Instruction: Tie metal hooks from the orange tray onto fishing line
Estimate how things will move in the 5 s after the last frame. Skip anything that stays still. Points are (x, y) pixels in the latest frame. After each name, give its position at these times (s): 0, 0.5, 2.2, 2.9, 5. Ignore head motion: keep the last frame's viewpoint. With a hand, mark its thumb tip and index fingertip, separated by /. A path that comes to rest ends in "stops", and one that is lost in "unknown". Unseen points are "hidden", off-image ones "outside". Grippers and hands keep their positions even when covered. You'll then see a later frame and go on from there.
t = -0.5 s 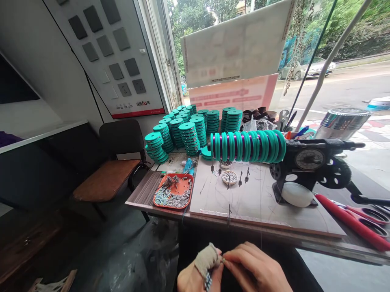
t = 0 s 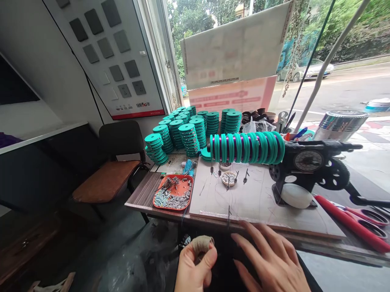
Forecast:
small bunch of metal hooks: (185, 242) (204, 252) hidden (204, 249) hidden
left hand: (217, 249)/(215, 251) (206, 253)/(206, 244) unknown
right hand: (235, 256)/(229, 241) (230, 262)/(229, 272) (229, 259)/(227, 265) (230, 265)/(237, 280) (233, 254)/(239, 275)

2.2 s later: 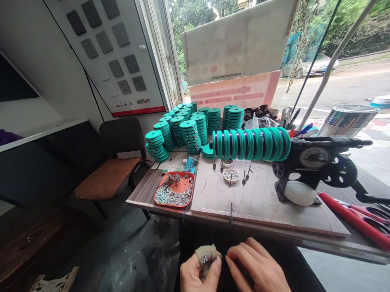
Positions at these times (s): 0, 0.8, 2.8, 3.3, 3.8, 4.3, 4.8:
thin fishing line: hidden hidden hidden hidden (228, 276) (226, 265) (224, 256)
right hand: (232, 256)/(230, 263) (233, 262)/(240, 278) (235, 251)/(242, 272) (235, 252)/(241, 272) (235, 264)/(251, 285) (237, 261)/(244, 278) (229, 260)/(241, 277)

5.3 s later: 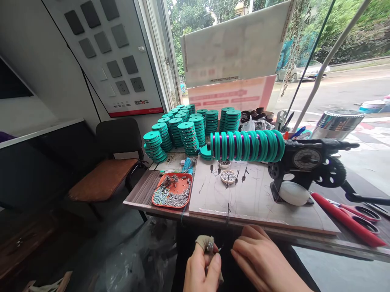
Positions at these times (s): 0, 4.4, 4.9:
right hand: (234, 249)/(243, 269) (255, 207)/(256, 218) (258, 181)/(252, 184)

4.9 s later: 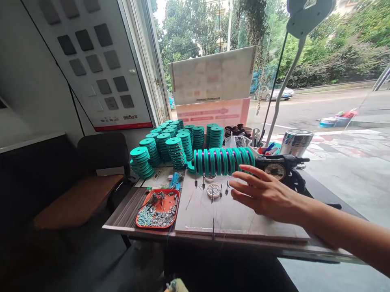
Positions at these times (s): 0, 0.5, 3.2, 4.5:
large bundle of metal hooks: (155, 200) (155, 200) (166, 226) (185, 266)
right hand: (237, 197)/(233, 199) (239, 217)/(228, 216) (204, 255)/(203, 263) unknown

